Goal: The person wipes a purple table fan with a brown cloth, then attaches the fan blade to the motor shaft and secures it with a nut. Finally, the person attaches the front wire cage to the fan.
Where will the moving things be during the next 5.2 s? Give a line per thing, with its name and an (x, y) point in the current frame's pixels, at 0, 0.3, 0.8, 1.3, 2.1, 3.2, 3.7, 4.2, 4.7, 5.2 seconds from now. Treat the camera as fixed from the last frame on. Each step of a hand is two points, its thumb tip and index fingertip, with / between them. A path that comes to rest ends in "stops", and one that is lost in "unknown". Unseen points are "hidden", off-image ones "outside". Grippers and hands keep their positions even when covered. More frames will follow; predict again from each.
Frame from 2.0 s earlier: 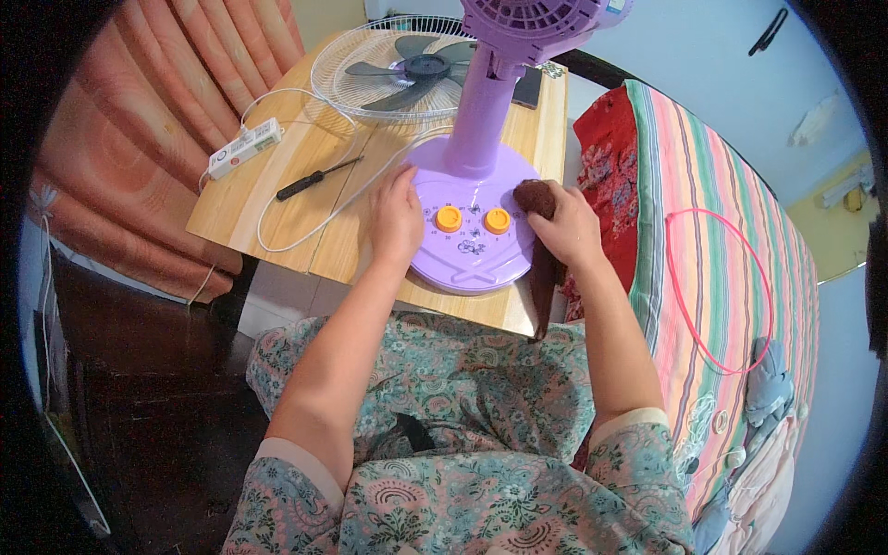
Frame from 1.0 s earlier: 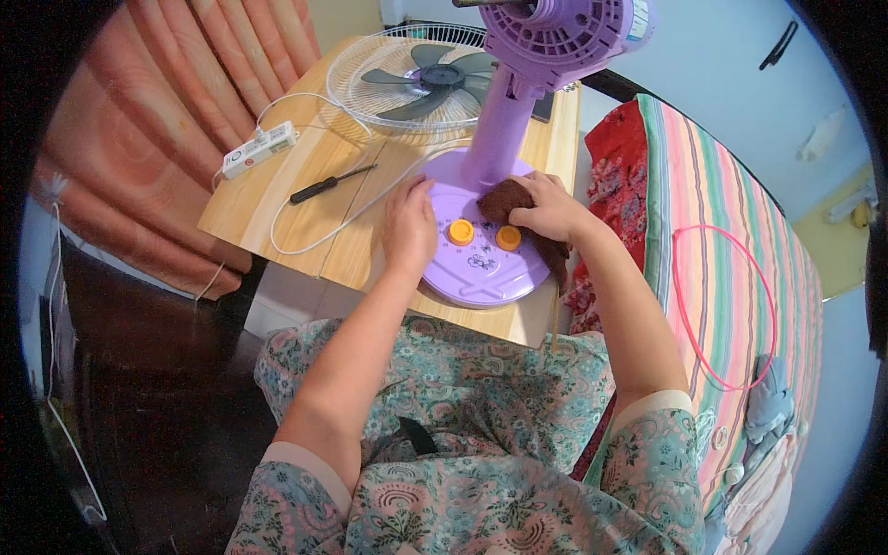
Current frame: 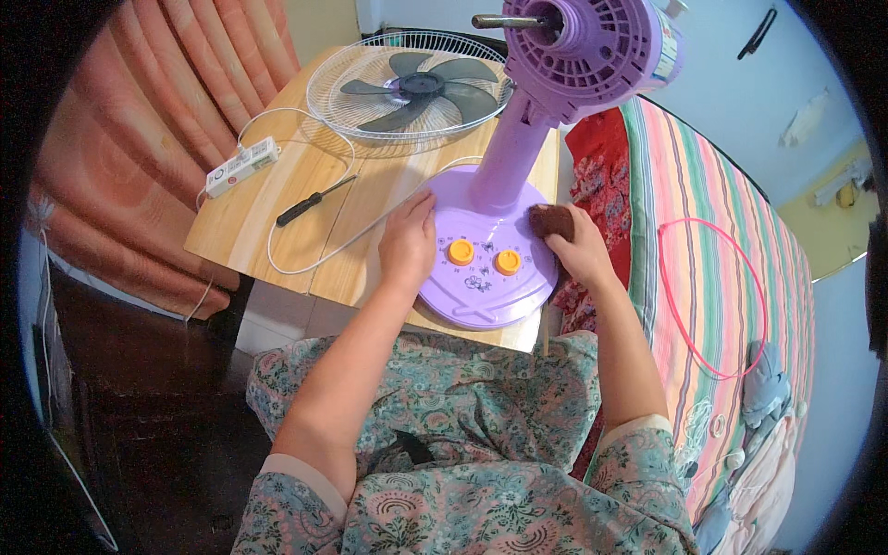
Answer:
brown cloth: (549, 221) (522, 190) (477, 142) (470, 207) (529, 296) (428, 222) (447, 211) (460, 257) (453, 219) (462, 215)
purple table fan body: (495, 187) (485, 176) (482, 193) (491, 161) (495, 185) (492, 183) (487, 179) (483, 178) stops
left hand: (429, 212)/(430, 199) (423, 208)/(422, 193) (423, 210)/(423, 195) (430, 210)/(427, 193) (477, 267)/(448, 191) (433, 233)/(435, 203) (441, 224)/(442, 197) (466, 271)/(458, 240) (458, 239)/(446, 203) (469, 236)/(461, 195)
right hand: (551, 238)/(555, 209) (526, 207)/(531, 180) (505, 165)/(486, 138) (489, 227)/(470, 201) (539, 290)/(569, 235) (533, 231)/(537, 209) (532, 226)/(534, 207) (530, 224)/(532, 205) stops

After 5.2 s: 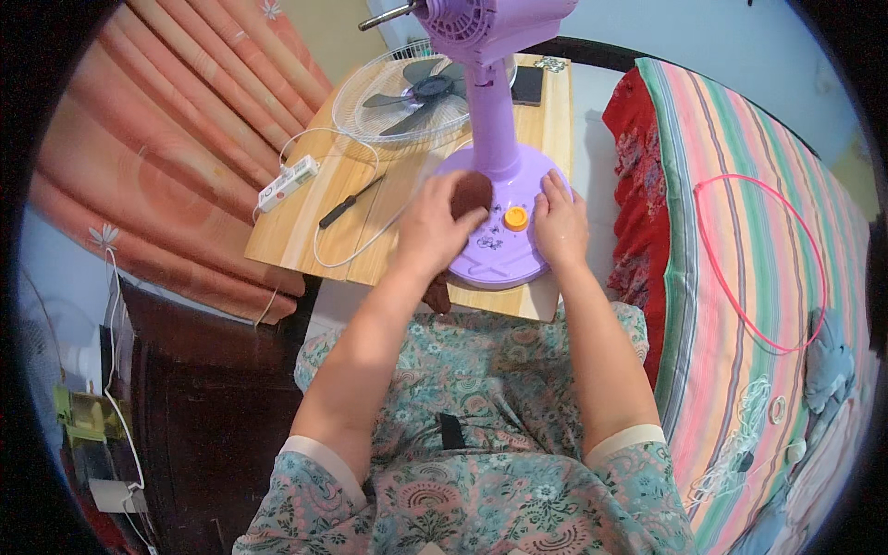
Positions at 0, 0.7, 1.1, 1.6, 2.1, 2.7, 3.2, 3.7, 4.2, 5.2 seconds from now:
brown cloth: (472, 194) (511, 185) (413, 199) (443, 205) (446, 203) (437, 209) stops
purple table fan body: (495, 155) (489, 139) (484, 149) (489, 154) (490, 146) (472, 145) (468, 140) (467, 139) (464, 141) (460, 142)
left hand: (482, 213)/(467, 176) (506, 204)/(494, 175) (422, 194)/(410, 180) (452, 209)/(433, 183) (451, 208)/(431, 185) (444, 215)/(419, 197) (446, 220)/(416, 198) stops
right hand: (543, 197)/(548, 178) (542, 192)/(540, 177) (534, 197)/(534, 170) (520, 225)/(527, 197) (517, 220)/(536, 197) (510, 209)/(522, 185) (512, 202)/(521, 177) stops

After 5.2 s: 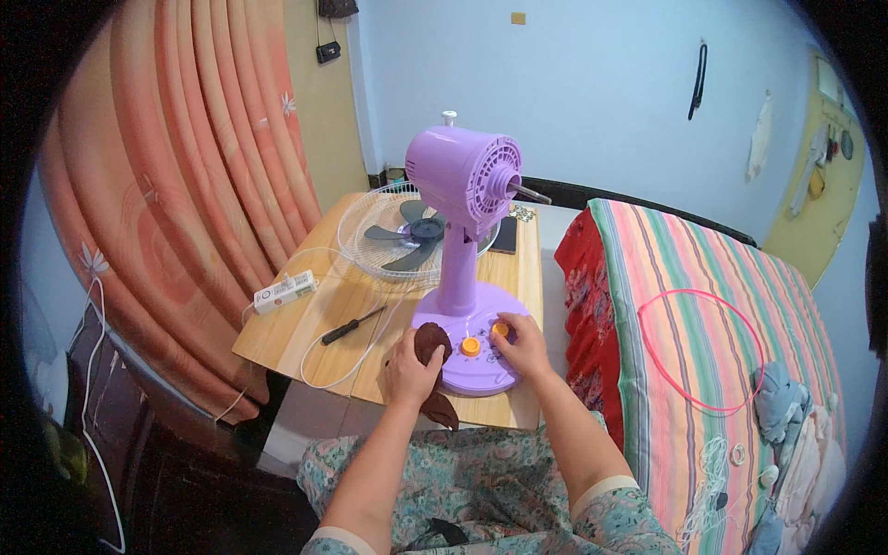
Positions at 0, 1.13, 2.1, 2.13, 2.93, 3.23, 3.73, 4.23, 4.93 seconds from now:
brown cloth: (431, 343) (427, 343) (429, 344) (430, 343) (420, 327) (412, 329) (407, 331) (410, 331) (419, 331)
purple table fan body: (457, 284) (456, 281) (458, 286) (458, 286) (485, 299) (484, 301) (479, 302) (482, 300) (489, 298)
left hand: (441, 350)/(412, 329) (437, 350)/(410, 331) (439, 350)/(412, 330) (439, 349)/(412, 330) (428, 333)/(412, 317) (422, 333)/(406, 320) (417, 334)/(403, 321) (421, 335)/(404, 321) (427, 336)/(410, 320)
right hand: (495, 335)/(501, 317) (492, 337)/(499, 316) (487, 338)/(507, 327) (488, 338)/(507, 327) (458, 386)/(469, 357) (454, 388)/(468, 359) (453, 389)/(467, 359) (455, 390)/(468, 359) (484, 370)/(501, 359)

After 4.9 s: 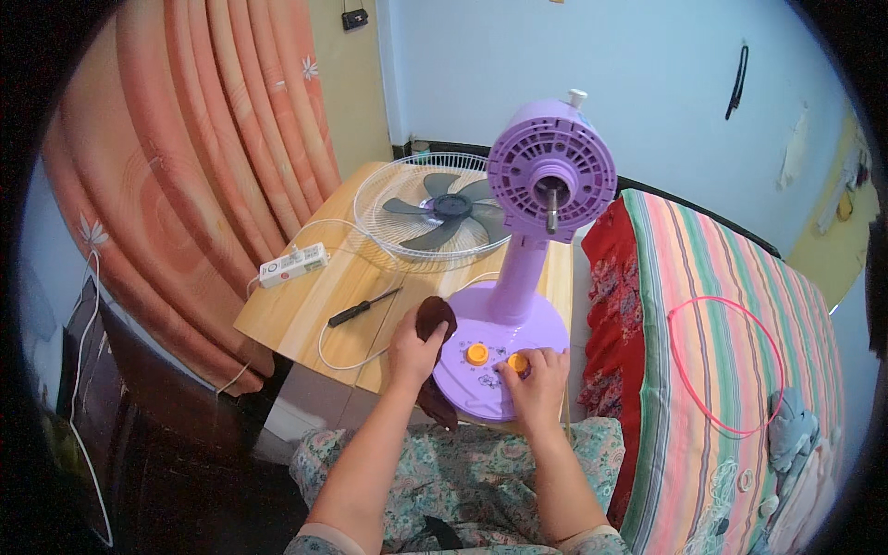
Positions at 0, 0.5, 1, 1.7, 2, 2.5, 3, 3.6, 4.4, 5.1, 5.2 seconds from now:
brown cloth: (434, 318) (436, 316) (434, 314) (448, 330) (505, 332) (490, 274) (480, 286) (469, 207) (608, 267) (608, 254) (628, 235)
purple table fan body: (515, 289) (514, 289) (516, 292) (510, 272) (526, 315) (517, 281) (512, 267) (507, 277) (521, 163) (628, 129) (628, 129)
left hand: (444, 324)/(426, 305) (445, 323)/(425, 305) (443, 321)/(423, 303) (519, 337)/(533, 327) (538, 292)/(565, 279) (499, 280)/(472, 250) (475, 278)/(448, 245) (475, 217)/(474, 155) (591, 263)/(606, 197) (569, 236)/(608, 153) (619, 252)/(644, 157)
right hand: (503, 368)/(522, 357) (505, 367)/(519, 356) (506, 371)/(517, 341) (515, 377)/(537, 340) (516, 379)/(535, 341) (519, 380)/(535, 341) (518, 378)/(534, 339) (523, 381)/(536, 341) (575, 122)/(569, 118) (624, 287)/(650, 193) (632, 367)/(646, 210)

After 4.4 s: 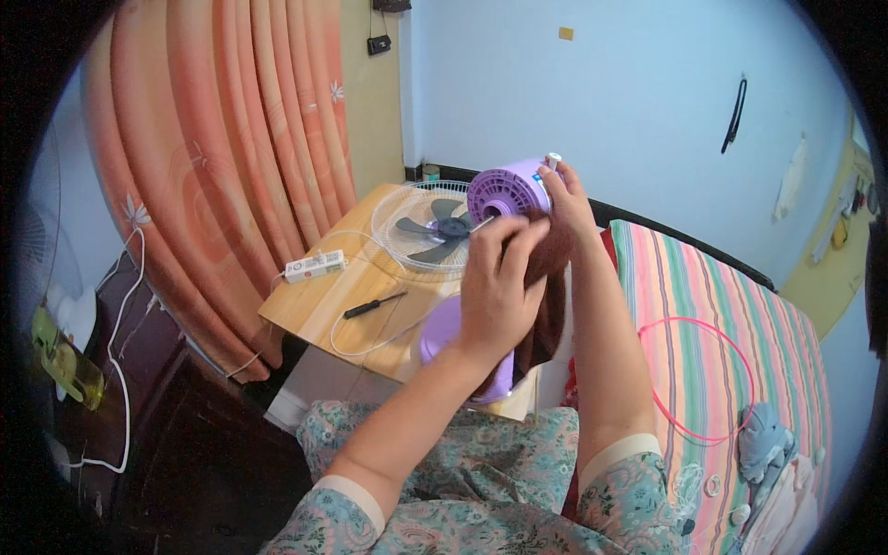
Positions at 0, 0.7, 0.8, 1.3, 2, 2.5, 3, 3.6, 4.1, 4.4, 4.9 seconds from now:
brown cloth: (547, 271) (535, 258) (548, 247) (586, 196) (539, 208) (582, 173) (530, 256) (555, 190) (539, 317) (469, 330) (458, 139)
purple table fan body: (502, 198) (550, 183) (550, 183) (550, 183) (530, 266) (551, 265) (568, 257) (560, 269) (530, 252) (530, 252) (485, 276)
left hand: (539, 269)/(542, 224) (516, 248)/(528, 200) (543, 257)/(547, 202) (476, 117)/(479, 121) (502, 129)/(513, 157) (512, 163)/(517, 159) (502, 164)/(518, 164) (497, 161)/(509, 160) (485, 167)/(462, 139) (485, 344)/(461, 284) (472, 115)/(465, 91)
right hand: (545, 168)/(545, 163) (550, 281)/(588, 222) (543, 321)/(579, 234) (590, 167)/(607, 138) (517, 226)/(550, 182) (598, 152)/(571, 150) (520, 168)/(501, 172) (549, 191)/(564, 174) (566, 303)/(558, 284) (496, 337)/(492, 268) (548, 132)/(520, 142)

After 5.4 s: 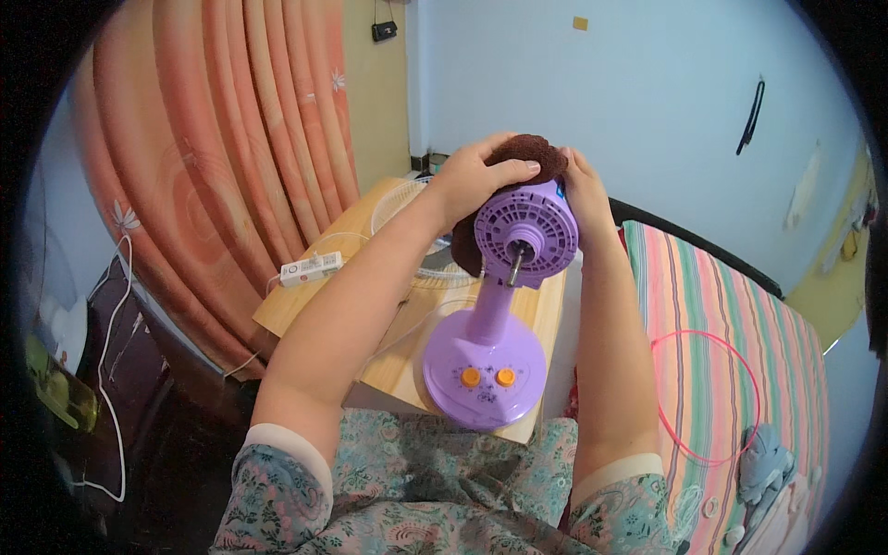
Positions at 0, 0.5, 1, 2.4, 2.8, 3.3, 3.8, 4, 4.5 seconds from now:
brown cloth: (524, 157) (486, 185) (488, 168) (535, 307) (448, 361) (343, 290) (426, 306) (463, 359) (426, 330)
purple table fan body: (491, 308) (498, 312) (503, 310) (496, 280) (489, 313) stops
left hand: (537, 166)/(538, 151) (502, 181)/(506, 157) (476, 164)/(509, 175) (534, 327)/(538, 297) (432, 304)/(436, 293) (344, 299)/(334, 278) (415, 313)/(422, 301) (482, 370)/(498, 354) (418, 325)/(411, 307)
right hand: (567, 147)/(542, 153) (541, 149)/(523, 155) (545, 153)/(534, 150) (551, 151)/(537, 149) (636, 205)/(623, 188) (538, 384)/(548, 365) (492, 409)/(532, 370) (488, 412)/(527, 371) (485, 400)/(526, 366)

